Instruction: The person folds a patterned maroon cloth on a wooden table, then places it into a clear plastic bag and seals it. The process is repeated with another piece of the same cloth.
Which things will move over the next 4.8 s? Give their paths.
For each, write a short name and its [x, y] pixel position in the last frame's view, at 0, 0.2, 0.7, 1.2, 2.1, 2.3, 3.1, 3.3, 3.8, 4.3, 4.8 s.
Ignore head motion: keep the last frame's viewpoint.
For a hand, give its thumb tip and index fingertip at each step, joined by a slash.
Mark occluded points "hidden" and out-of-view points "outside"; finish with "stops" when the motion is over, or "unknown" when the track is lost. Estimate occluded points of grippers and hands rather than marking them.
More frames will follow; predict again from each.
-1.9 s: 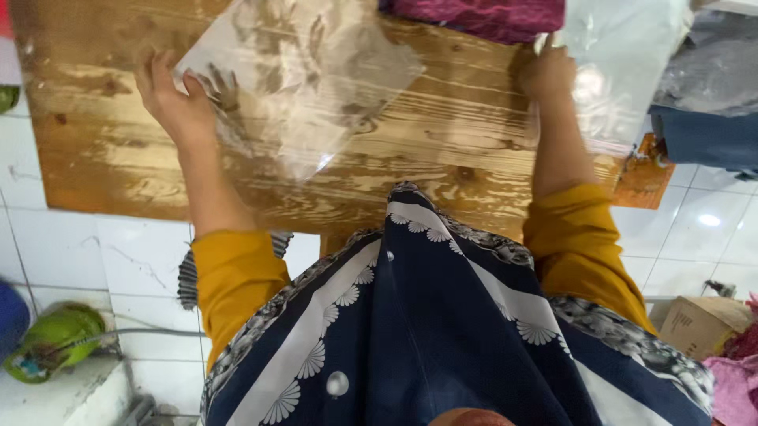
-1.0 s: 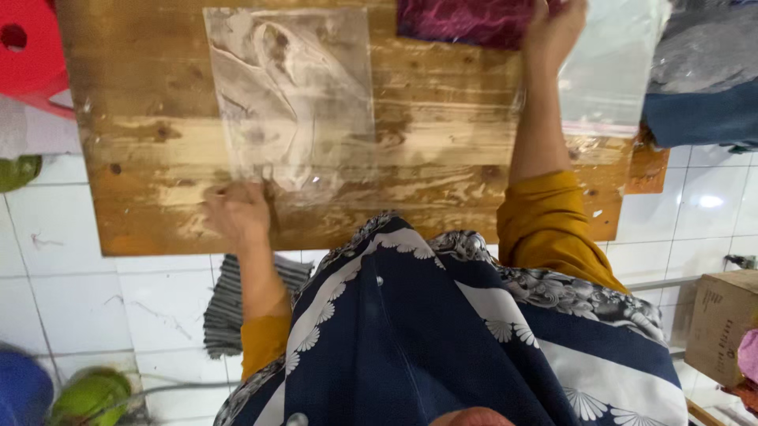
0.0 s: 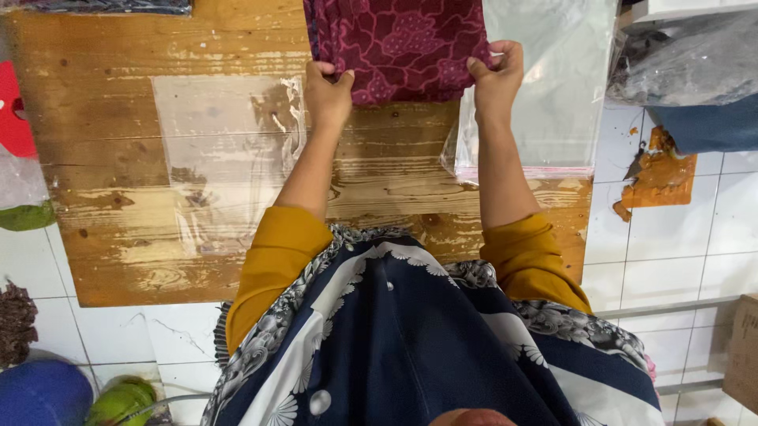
patterned maroon cloth: [405, 41] [401, 48] [397, 86] [375, 184] [364, 197] [362, 195] [374, 194] [375, 203] [390, 217] [396, 209] [393, 195]
left hand: [348, 72]/[329, 70] [348, 102]/[332, 97] [344, 104]/[318, 99] [320, 204]/[314, 190] [306, 172]/[279, 158] [308, 173]/[290, 163] [352, 162]/[325, 140] [340, 166]/[304, 144] [331, 220]/[327, 212] [354, 206]/[361, 208] [369, 204]/[348, 195]
right hand: [471, 58]/[488, 48] [475, 79]/[489, 58] [460, 97]/[474, 79] [430, 217]/[435, 181] [406, 142]/[437, 105] [406, 150]/[434, 127] [416, 139]/[421, 123] [430, 148]/[448, 120] [385, 259]/[374, 240] [393, 222]/[390, 214] [454, 205]/[477, 191]

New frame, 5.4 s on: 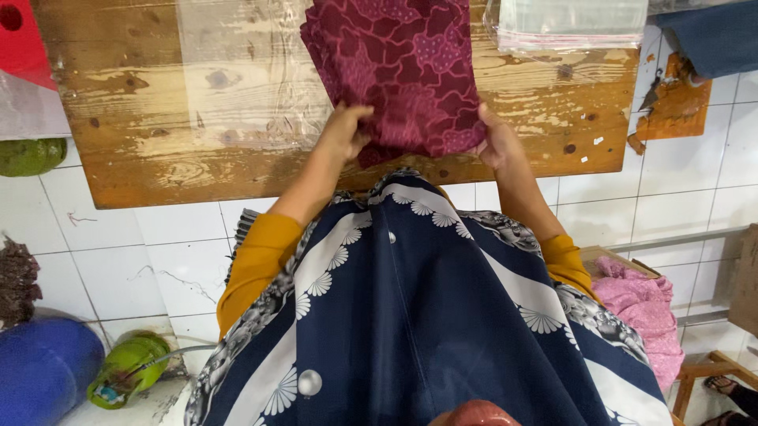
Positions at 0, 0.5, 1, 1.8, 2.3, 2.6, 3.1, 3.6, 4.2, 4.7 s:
patterned maroon cloth: [403, 71] [396, 82] [388, 81] [397, 85] outside outside [417, 54] [428, 104] [420, 96] [423, 92]
left hand: [371, 108]/[363, 91] [363, 123]/[346, 104] [351, 116]/[339, 113] [344, 92]/[346, 85] unknown
right hand: [485, 102]/[467, 102] [458, 105]/[466, 90] [443, 104]/[455, 87] [459, 75]/[454, 62] outside outside [485, 78]/[484, 56] [459, 110]/[480, 79] [455, 63]/[471, 40] [457, 67]/[498, 39]

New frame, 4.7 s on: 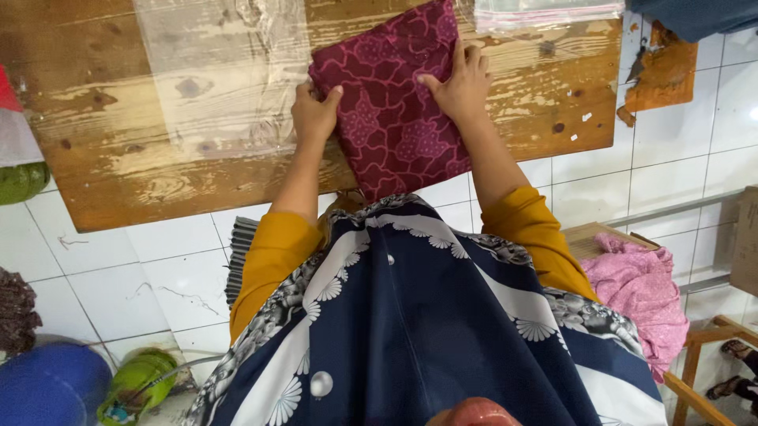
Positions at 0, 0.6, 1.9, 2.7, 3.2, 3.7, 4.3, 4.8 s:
clear plastic bag: [227, 65] [227, 65] [227, 65] [227, 65] [222, 115] [231, 108] [213, 98] [237, 83]
patterned maroon cloth: [393, 101] [400, 113] [401, 117] [392, 129] [404, 110] [407, 100] [402, 95] [402, 95]
left hand: [336, 93]/[314, 89] [336, 109]/[318, 94] [349, 110]/[327, 86] [373, 96]/[368, 77] [243, 163]/[242, 145] [245, 135]/[249, 122] [215, 107]/[239, 97] [230, 107]/[236, 94]
right hand: [426, 72]/[465, 40] [423, 47]/[422, 45] [429, 78]/[431, 65] [379, 122]/[386, 97] [400, 96]/[396, 82] [405, 87]/[401, 61] [407, 88]/[399, 65] [410, 90]/[406, 69]

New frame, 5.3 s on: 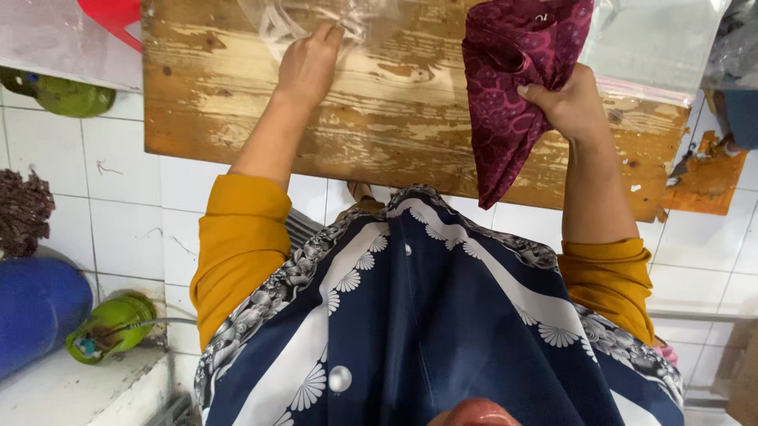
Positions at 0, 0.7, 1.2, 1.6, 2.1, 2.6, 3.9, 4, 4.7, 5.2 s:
clear plastic bag: [326, 21] [342, 25] [327, 33] [316, 39] [304, 32] [345, 33] [380, 26] [376, 30] [394, 22] [382, 26]
patterned maroon cloth: [512, 89] [509, 89] [525, 80] [419, 93] [419, 120] [405, 109] [396, 114] [392, 117] [408, 114] [402, 110]
right hand: [521, 90]/[521, 70] [520, 91]/[521, 72] [540, 84]/[541, 58] [432, 99]/[438, 86] [412, 102]/[417, 88] [394, 75]/[388, 49] [395, 84]/[396, 41] [390, 83]/[392, 36] [403, 81]/[398, 52] [410, 84]/[409, 53]

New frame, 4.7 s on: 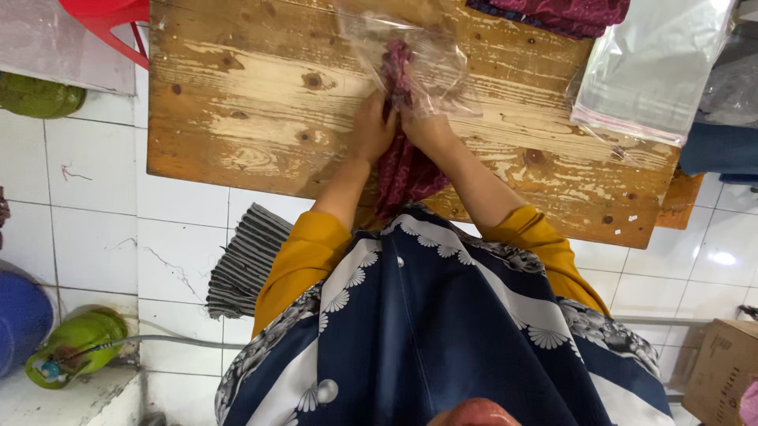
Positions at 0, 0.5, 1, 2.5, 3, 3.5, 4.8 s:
clear plastic bag: [400, 50] [387, 51] [419, 58] [424, 68] [432, 78] [408, 79] [382, 76]
patterned maroon cloth: [406, 136] [400, 131] [403, 130] [418, 128] [423, 132] [424, 134] [424, 147]
left hand: [394, 106]/[387, 87] [375, 104]/[373, 100] [357, 73]/[376, 83] [380, 128]/[377, 129] [379, 81]/[384, 75] [358, 109]/[365, 116] [315, 36]/outside
right hand: [402, 104]/[399, 76] [408, 107]/[409, 78] [407, 132]/[404, 79] [420, 114]/[412, 67] [430, 102]/[439, 67] [422, 106]/[420, 78] [421, 123]/[404, 96]

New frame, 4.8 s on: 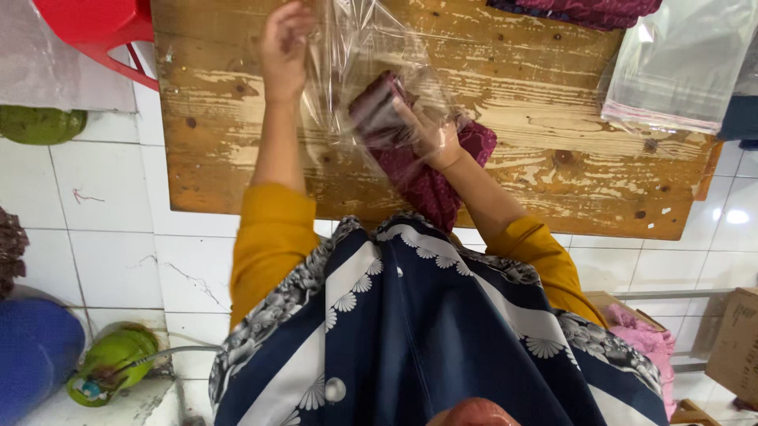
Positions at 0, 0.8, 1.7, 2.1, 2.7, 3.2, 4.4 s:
clear plastic bag: [373, 77] [327, 83] [335, 95] [332, 93] [311, 99] stops
patterned maroon cloth: [420, 148] [423, 145] [381, 133] [377, 125] [365, 125] stops
left hand: [302, 39]/[288, 1] [408, 125]/[389, 97] [332, 163]/[335, 156] [324, 164]/[316, 153] [353, 182]/[300, 162] [338, 184]/[309, 161] [344, 174]/[335, 157]
right hand: [417, 122]/[396, 97] [384, 130]/[374, 114] [353, 146]/[347, 89] [368, 160]/[358, 135] [335, 148]/[320, 121] [354, 117]/[329, 95] [339, 130]/[333, 92]

